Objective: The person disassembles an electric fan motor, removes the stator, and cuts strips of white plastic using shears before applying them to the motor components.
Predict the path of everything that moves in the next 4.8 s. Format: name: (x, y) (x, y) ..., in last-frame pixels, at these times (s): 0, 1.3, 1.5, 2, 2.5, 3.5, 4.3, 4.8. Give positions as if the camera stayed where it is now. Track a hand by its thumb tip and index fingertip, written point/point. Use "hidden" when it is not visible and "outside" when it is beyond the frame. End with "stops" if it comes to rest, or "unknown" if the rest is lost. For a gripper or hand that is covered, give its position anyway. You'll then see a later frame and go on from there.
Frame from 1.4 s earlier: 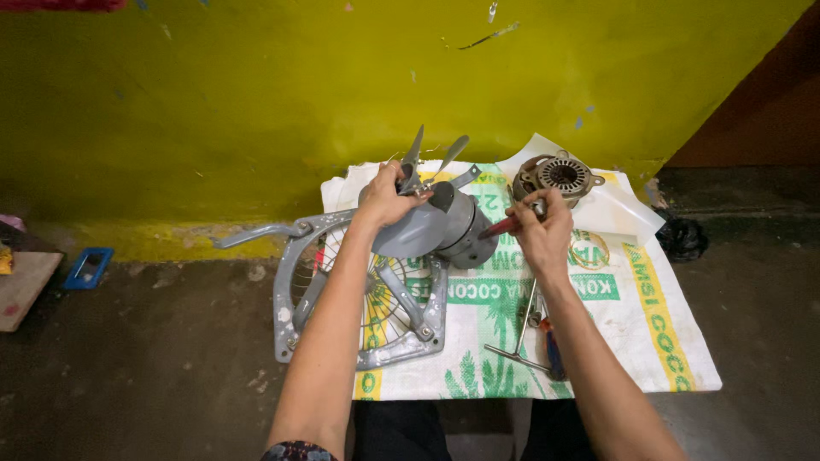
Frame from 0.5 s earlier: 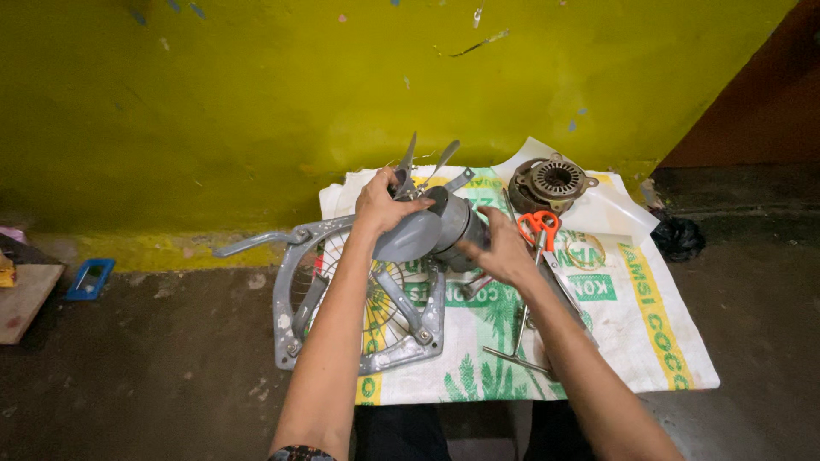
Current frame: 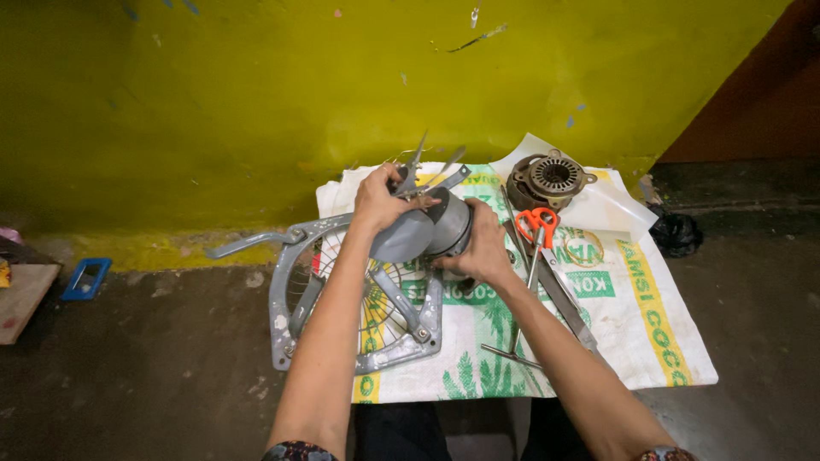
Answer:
grey fan motor with blades: (439, 222) (459, 231) (459, 231) (459, 229) (453, 235) (457, 236) stops
left hand: (432, 205)/(395, 190) (469, 214)/(469, 199) (471, 213)/(466, 199) (475, 211)/(466, 203) (476, 214)/(465, 206) (473, 213)/(461, 200) (477, 223)/(461, 206) (477, 222)/(462, 207)
right hand: (437, 263)/(469, 201) (450, 261)/(474, 213) (447, 260)/(477, 213) (440, 264)/(483, 222) (431, 266)/(481, 218) (491, 216)/(493, 225) (498, 227)/(501, 226) (495, 226)/(497, 222)

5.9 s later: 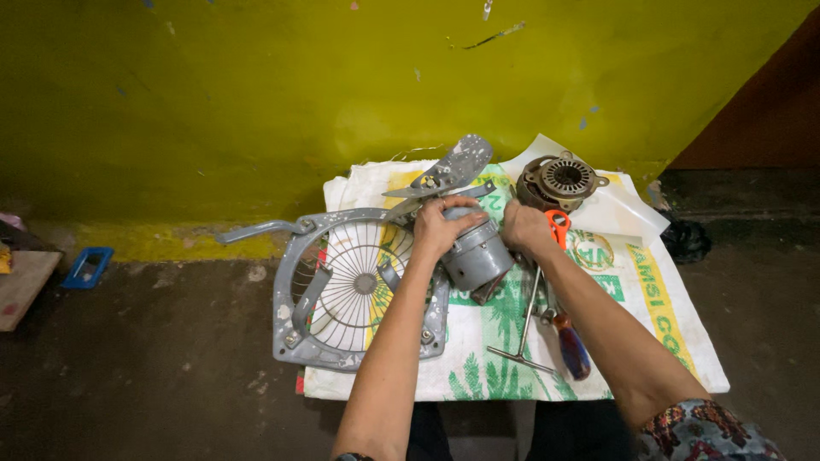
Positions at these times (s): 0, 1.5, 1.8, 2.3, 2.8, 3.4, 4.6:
long flat metal file: (538, 266) (558, 110) (556, 112) (558, 110) (557, 117) (568, 140) (608, 174)
left hand: (483, 219)/(472, 207) (489, 217)/(483, 211) (494, 214)/(495, 206) (484, 207)/(491, 200) (483, 214)/(479, 204) (481, 209)/(458, 199) (468, 207)/(409, 213)
right hand: (503, 220)/(514, 212) (578, 23)/(584, 14) (581, 18)/(587, 15) (589, 10)/(592, 13) (600, 59)/(546, 99) (622, 77)/(568, 115) (645, 146)/(599, 171)

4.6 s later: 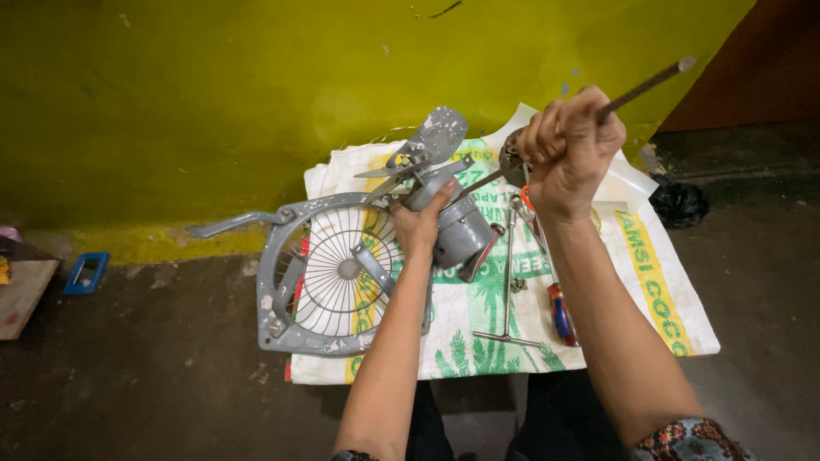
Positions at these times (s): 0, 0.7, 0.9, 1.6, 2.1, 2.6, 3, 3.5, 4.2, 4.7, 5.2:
long flat metal file: (551, 140) (545, 221) (555, 156) (479, 109) (530, 175) (556, 140) (533, 113) (522, 116) (496, 116) (546, 174) (529, 138)
left hand: (450, 188)/(395, 199) (450, 191)/(398, 198) (454, 194)/(400, 195) (453, 192)/(405, 197) (451, 192)/(398, 200) (454, 192)/(413, 198) (451, 187)/(398, 192) (459, 195)/(409, 199) (458, 195)/(416, 209) (454, 191)/(405, 204) (454, 194)/(408, 200)
right hand: (609, 109)/(569, 140) (667, 213)/(602, 229) (616, 107)/(581, 149) outside/(493, 34) (568, 153)/(545, 162) (636, 84)/(587, 122) (583, 14)/(561, 75) (572, 16)/(550, 79) (517, 3)/(512, 51) (620, 138)/(579, 159) (559, 101)/(520, 136)

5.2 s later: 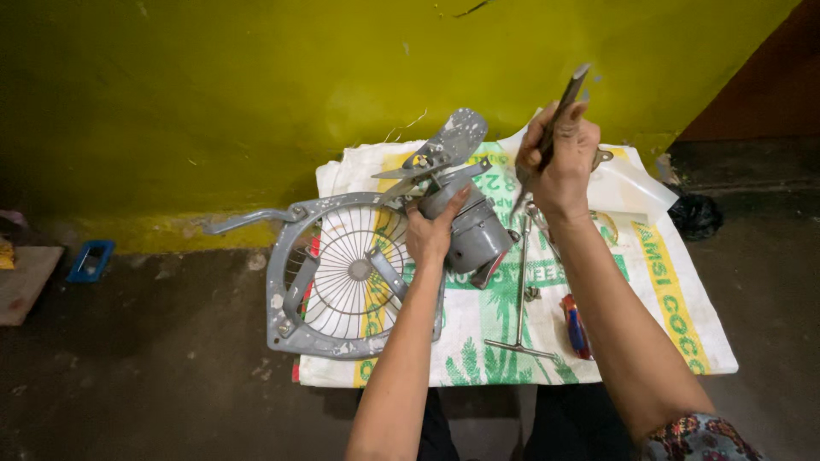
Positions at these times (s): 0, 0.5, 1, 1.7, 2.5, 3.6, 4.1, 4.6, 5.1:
grey fan motor with blades: (464, 219) (463, 217) (456, 212) (444, 210) (456, 211) (458, 212) (455, 212) (454, 202) (454, 202)
long flat metal file: (546, 143) (531, 156) (486, 166) (480, 220) (496, 262) (487, 295) stops
left hand: (465, 197)/(417, 202) (472, 204)/(416, 198) (461, 204)/(411, 196) (450, 208)/(416, 197) (458, 204)/(436, 197) (465, 197)/(434, 189) (460, 199)/(450, 189) (460, 199)/(450, 177) (468, 206)/(448, 174)
right hand: (581, 106)/(538, 141) (550, 108)/(528, 144) (487, 129)/(475, 156) (441, 195)/(457, 216) (440, 308)/(467, 293) (444, 262)/(502, 201) (443, 263)/(499, 207) (444, 248)/(489, 179) (436, 249)/(500, 192)

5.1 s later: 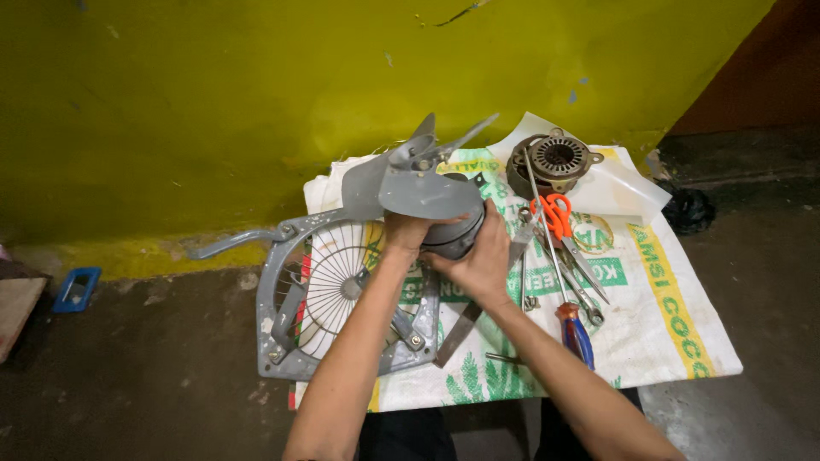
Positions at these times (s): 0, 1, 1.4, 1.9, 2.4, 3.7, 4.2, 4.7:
grey fan motor with blades: (442, 211) (460, 222) (460, 220) (462, 220) (460, 209) (417, 218) (406, 215) (413, 223)
grey fan frame with wire grille: (350, 289) (350, 289) (350, 289) (350, 289) (350, 289) (350, 289) (348, 263) (347, 268)
left hand: (456, 215)/(435, 184) (459, 207)/(446, 198) (450, 213)/(433, 201) (461, 216)/(413, 206) (456, 201)/(412, 187) (431, 221)/(428, 191) (427, 210)/(429, 179) (429, 208)/(426, 187)
right hand: (427, 259)/(487, 200) (440, 252)/(483, 211) (439, 245)/(481, 211) (441, 253)/(488, 208) (432, 254)/(484, 194) (429, 263)/(421, 256) (420, 248)/(417, 235) (446, 237)/(447, 235)

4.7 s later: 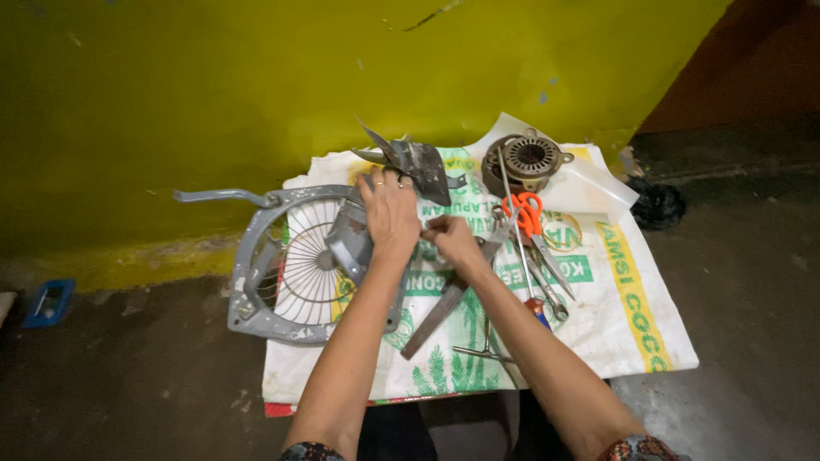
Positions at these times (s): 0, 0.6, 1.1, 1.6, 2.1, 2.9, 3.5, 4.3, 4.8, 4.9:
grey fan motor with blades: (377, 209) (372, 210) (371, 214) (338, 197) stops
long flat metal file: (456, 288) (456, 288) (456, 288) (455, 268) (438, 295) (421, 328) (394, 310) (389, 275) stops
brass-rimmed slotted stator: (530, 155) (530, 155) (532, 158) (519, 204) (495, 220) (491, 219) (482, 228) (453, 243) (440, 256) (441, 258)
dark rusty round stator: (509, 172) (509, 172) (509, 171) (494, 212) (467, 222) (468, 217) (463, 238) (474, 230) stops
left hand: (406, 202)/(403, 181) (413, 211)/(408, 188) (416, 215)/(412, 193) (460, 283)/(452, 264) (445, 310)/(432, 287) (442, 232)/(448, 217) (419, 243)/(407, 220) (432, 227)/(450, 233) (427, 242)/(428, 236) (431, 247)/(430, 242)
right hand: (425, 231)/(427, 229) (488, 198)/(497, 181) (496, 179)/(502, 172) (474, 205)/(480, 197) (459, 246)/(465, 238) (449, 242)/(451, 236) (465, 239)/(481, 207) (453, 259)/(466, 208) (489, 221)/(513, 196) (490, 224)/(515, 197)

